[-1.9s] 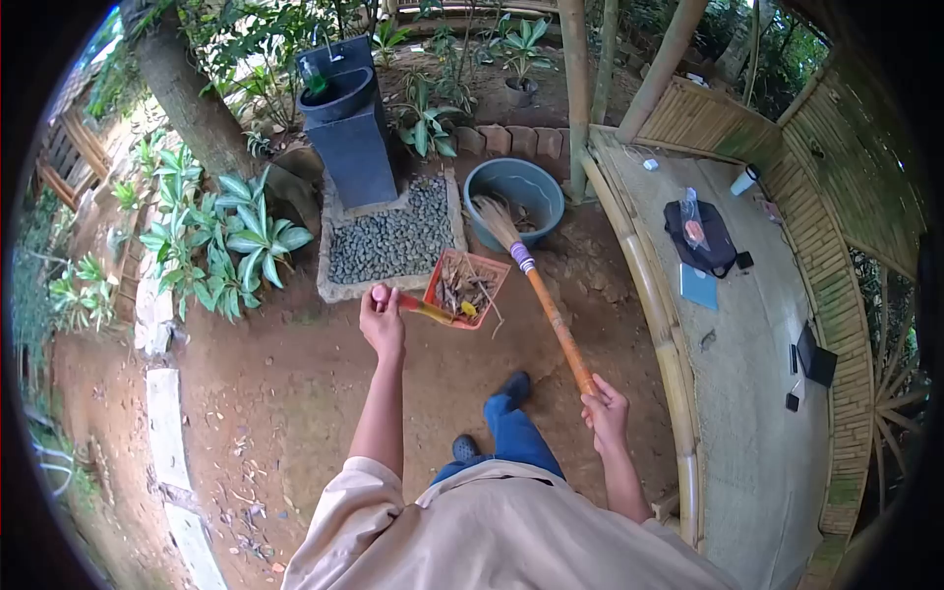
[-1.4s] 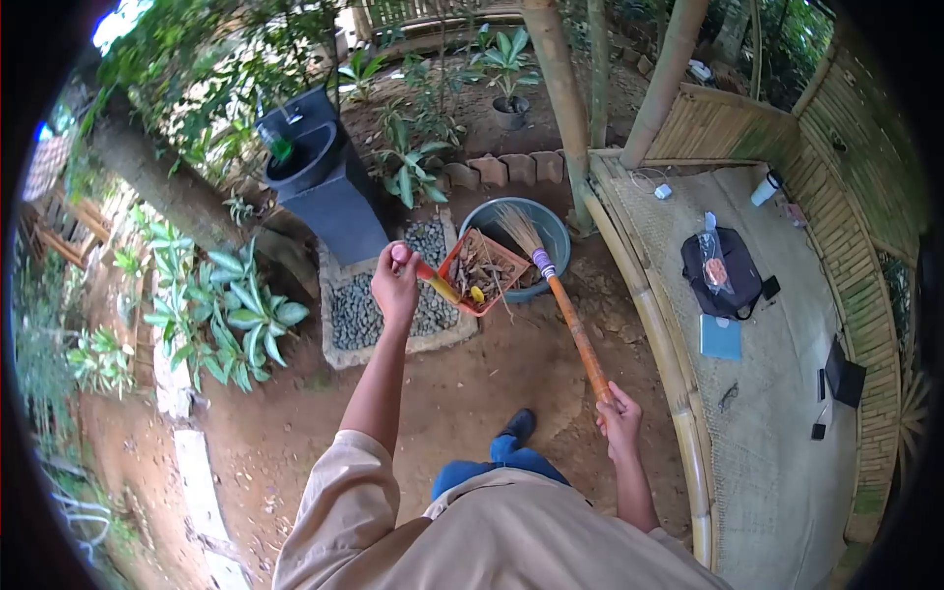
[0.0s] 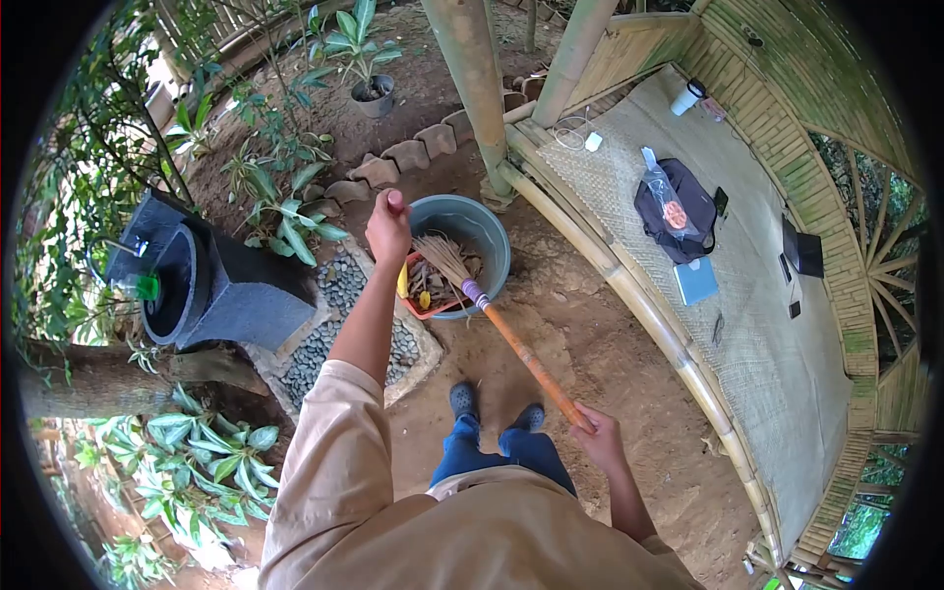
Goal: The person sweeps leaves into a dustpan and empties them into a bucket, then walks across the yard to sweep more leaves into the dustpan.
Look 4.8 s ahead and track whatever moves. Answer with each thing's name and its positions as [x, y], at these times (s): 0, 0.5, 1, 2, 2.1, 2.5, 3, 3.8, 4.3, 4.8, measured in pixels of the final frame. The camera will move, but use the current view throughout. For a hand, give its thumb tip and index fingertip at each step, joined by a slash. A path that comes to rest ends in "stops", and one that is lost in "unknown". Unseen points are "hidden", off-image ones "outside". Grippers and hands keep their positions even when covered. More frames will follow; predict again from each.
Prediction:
orange long-handled dustpan: [432, 282] [441, 261] [461, 266] [441, 249] [440, 250] [437, 260] [442, 267] [439, 260] stops
bamboo-handled stick broom: [506, 332] [517, 305] [555, 316] [551, 343] [548, 352] [567, 331] [560, 331] [569, 339] [589, 329] [590, 324]
left hand: [406, 207]/[394, 193] [423, 224]/[416, 207] [441, 257]/[439, 244] [412, 246]/[404, 229] [412, 247]/[403, 232] [409, 263]/[400, 251] [415, 259]/[405, 244] [416, 253]/[405, 238] [413, 253]/[403, 238] [404, 249]/[396, 234]
right hand: [574, 428]/[579, 402] [568, 397]/[574, 370] [620, 413]/[623, 388] [655, 438]/[654, 412] [646, 437]/[645, 410] [653, 418]/[655, 391] [654, 411]/[653, 384] [671, 420]/[672, 394] [682, 417]/[684, 389] [665, 406]/[669, 379]

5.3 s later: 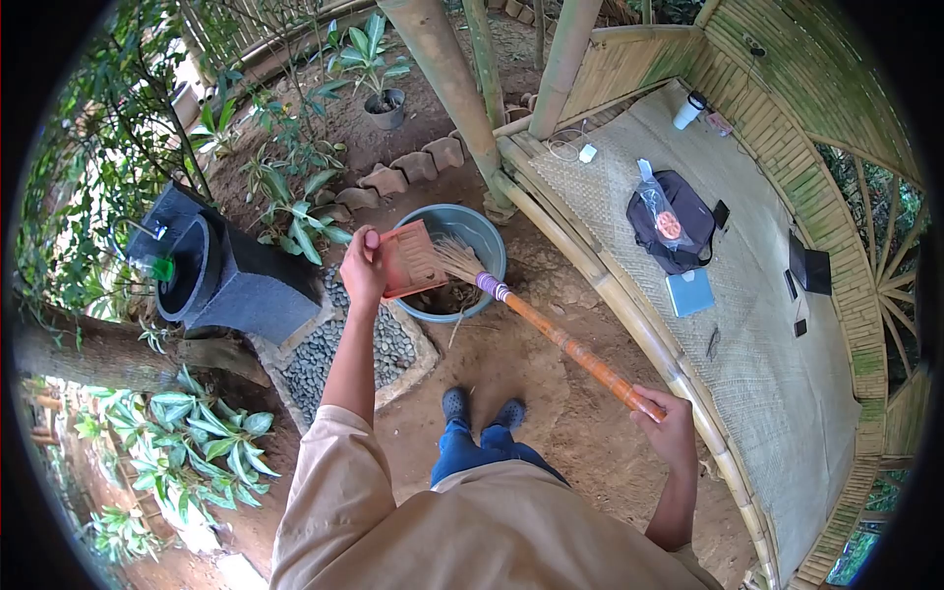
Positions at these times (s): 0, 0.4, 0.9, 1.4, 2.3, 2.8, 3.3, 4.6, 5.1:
orange long-handled dustpan: [409, 261] [422, 283] [469, 350] [532, 512] outside outside outside outside outside
bamboo-handled stick broom: [550, 329] [598, 358] [595, 482] outside outside outside outside outside outside
left hand: [380, 245]/[370, 230] [382, 254]/[369, 236] [416, 311]/[407, 287] [526, 471]/[536, 457] outside outside outside outside outside
right hand: [634, 416]/[639, 389] [661, 457]/[670, 433] [596, 573]/[612, 559] outside outside outside outside outside outside

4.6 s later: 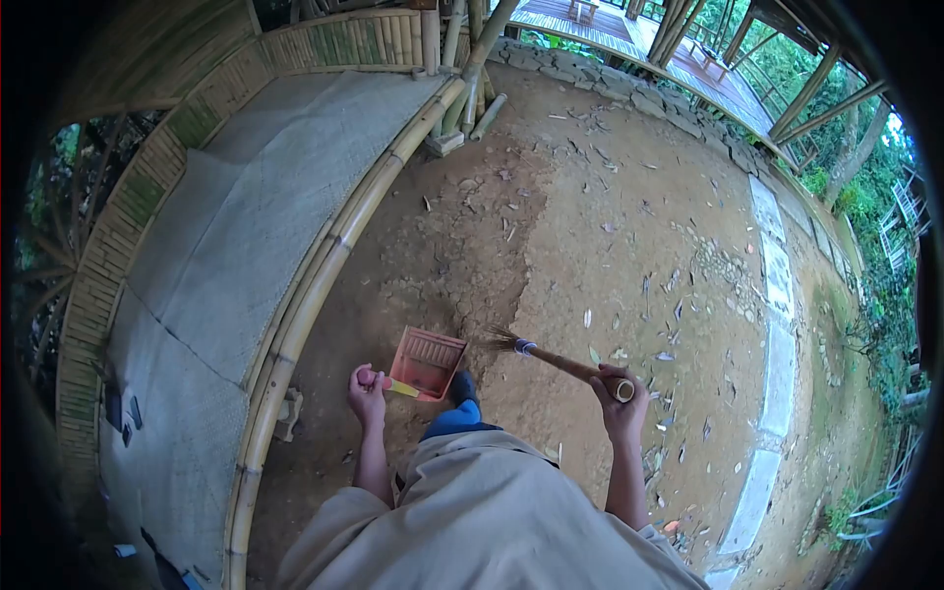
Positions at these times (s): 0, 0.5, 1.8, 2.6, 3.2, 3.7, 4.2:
orange long-handled dustpan: [425, 364] [422, 273] [430, 232] [429, 232] [434, 198] [425, 177] [417, 167]
bamboo-handled stick broom: [563, 364] [527, 221] [471, 182] [488, 157] [511, 141] [470, 109] [445, 121]
left hand: [381, 374]/[368, 365] [400, 285]/[389, 280] [427, 252]/[420, 250] [425, 249]/[417, 248] [423, 212]/[415, 209] [417, 190]/[409, 188] [411, 180]/[405, 177]
right hand: [596, 381]/[605, 371] [550, 230]/[556, 224] [495, 195]/[489, 190] [515, 163]/[511, 158] [531, 149]/[530, 143] [485, 116]/[484, 111] [459, 129]/[456, 124]

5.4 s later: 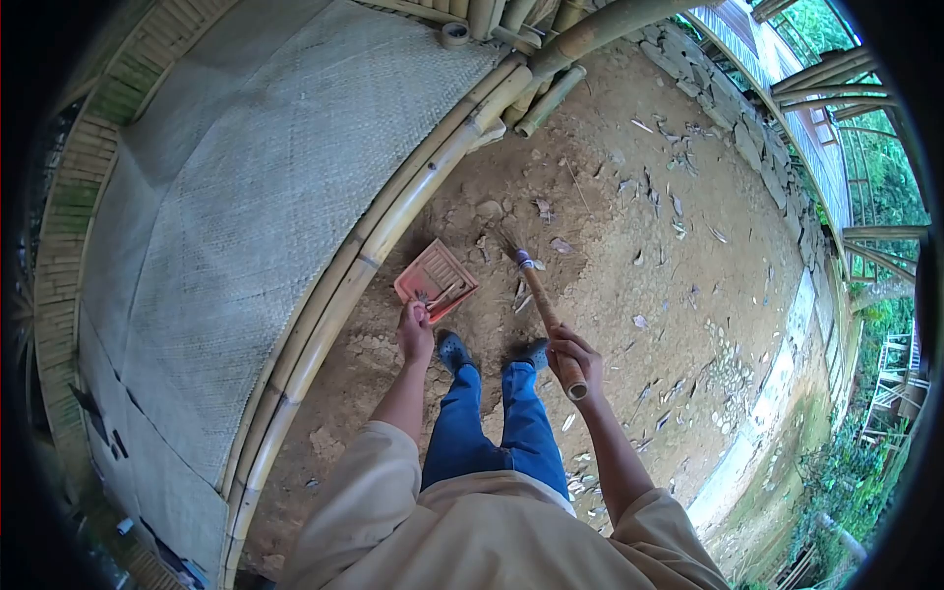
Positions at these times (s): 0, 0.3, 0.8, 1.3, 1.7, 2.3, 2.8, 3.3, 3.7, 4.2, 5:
orange long-handled dustpan: [435, 283] [444, 286] [460, 296] [499, 306] [507, 312] [499, 329] [496, 323] [491, 322] [495, 340] [513, 339] [545, 283]
bamboo-handled stick broom: [544, 308] [553, 333] [600, 342] [627, 376] [597, 405] [611, 428] [617, 394] [577, 413] [598, 457] [632, 447] [657, 356]
left hand: [426, 314]/[420, 306] [431, 315]/[425, 306] [445, 327]/[442, 317] [479, 332]/[479, 322] [486, 336]/[488, 327] [474, 348]/[474, 339] [471, 342]/[470, 334] [468, 337]/[472, 331] [466, 352]/[466, 344] [480, 345]/[479, 336] [512, 299]/[510, 289]
right hand: [550, 352]/[553, 345] [574, 376]/[581, 368] [612, 385]/[619, 378] [620, 416]/[627, 412] [600, 447]/[607, 442] [612, 470]/[622, 467] [613, 433]/[621, 429] [585, 454]/[594, 451] [600, 499]/[609, 496] [629, 492]/[638, 490] [666, 401]/[674, 397]

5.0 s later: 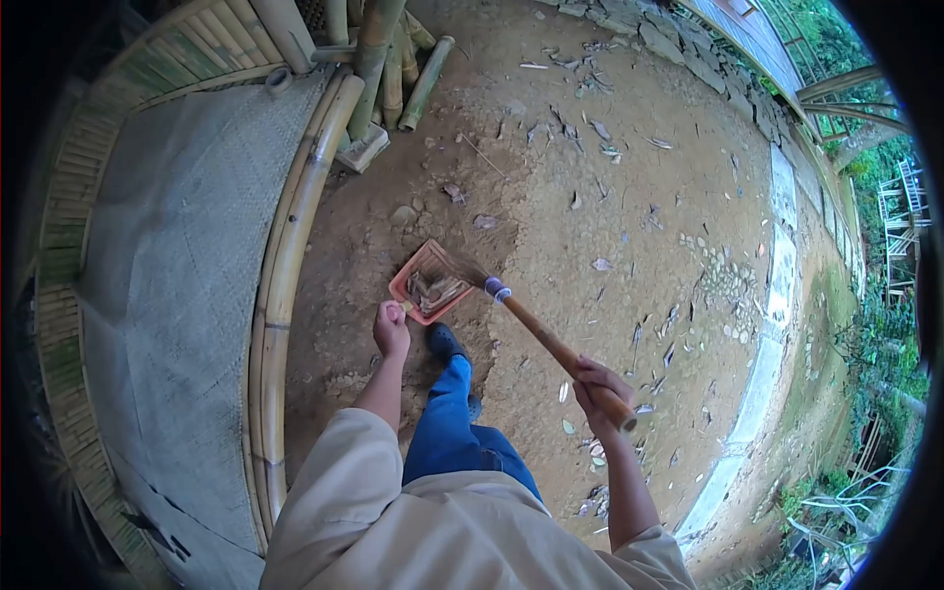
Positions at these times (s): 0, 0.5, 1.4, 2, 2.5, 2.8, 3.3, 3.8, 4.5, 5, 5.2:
orange long-handled dustpan: [431, 283] [431, 271] [439, 251] [436, 225] [436, 222] [434, 221] [448, 227] [477, 214] [477, 140] [477, 122] [478, 122]
bamboo-handled stick broom: [543, 335] [566, 296] [568, 283] [574, 207] [544, 203] [569, 215] [614, 220] [677, 201] [628, 99] [573, 74] [586, 79]
left hand: [403, 312]/[395, 304] [405, 301]/[395, 294] [417, 274]/[408, 265] [421, 250]/[409, 244] [421, 255]/[406, 248] [421, 262]/[407, 256] [423, 256]/[409, 250] [439, 229]/[424, 223] [453, 157]/[441, 152] [452, 138]/[442, 132] [449, 137]/[439, 131]
right hand: [575, 384]/[581, 379] [593, 351]/[601, 346] [616, 327]/[622, 321] [597, 241]/[603, 233] [579, 232]/[582, 221] [604, 253]/[609, 242] [649, 256]/[655, 248] [701, 238]/[706, 231] [647, 122]/[651, 117] [592, 102]/[596, 93] [612, 101]/[616, 94]

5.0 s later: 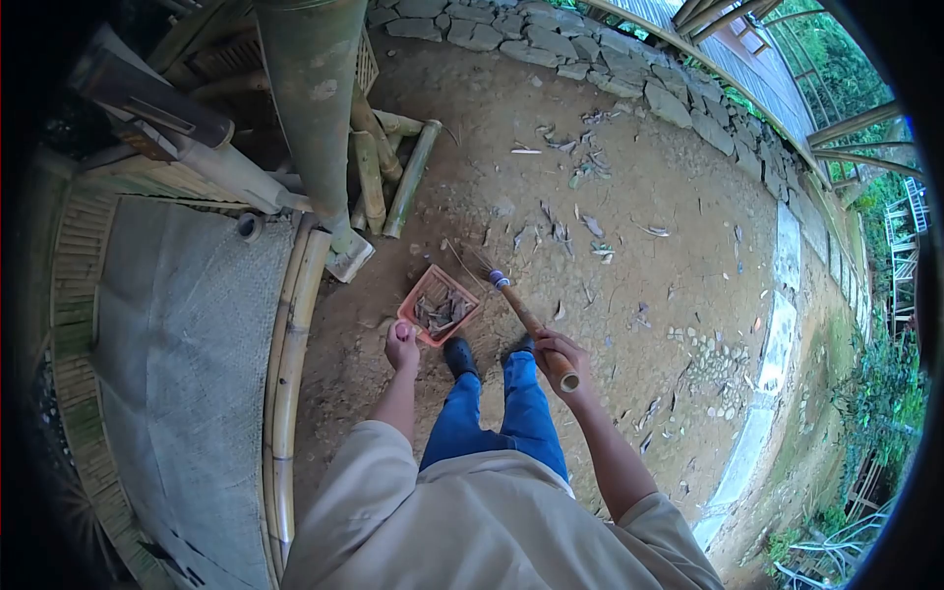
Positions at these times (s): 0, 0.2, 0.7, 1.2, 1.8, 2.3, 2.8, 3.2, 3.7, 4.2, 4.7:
orange long-handled dustpan: [438, 307] [440, 304] [440, 291] [448, 275] [459, 275] [455, 279] [471, 283] [484, 287] [483, 284] [476, 279] [468, 282]
bamboo-handled stick broom: [522, 313] [533, 326] [572, 317] [579, 283] [575, 313] [599, 305] [603, 303] [597, 340] [623, 323] [593, 300] [595, 324]
left hand: [413, 329]/[403, 322] [411, 325]/[402, 318] [414, 315]/[405, 311] [428, 295]/[417, 289] [432, 299]/[421, 291] [427, 312]/[418, 303] [451, 310]/[444, 299] [456, 310]/[450, 299] [452, 305]/[445, 295] [462, 302]/[454, 291] [449, 311]/[440, 299]
right hand: [536, 352]/[541, 345] [555, 360]/[561, 352] [594, 348]/[600, 341] [590, 313]/[597, 309] [604, 352]/[609, 346] [621, 343]/[628, 336] [611, 346]/[618, 341] [621, 381]/[628, 375] [634, 361]/[642, 356] [602, 332]/[608, 327] [622, 366]/[628, 360]

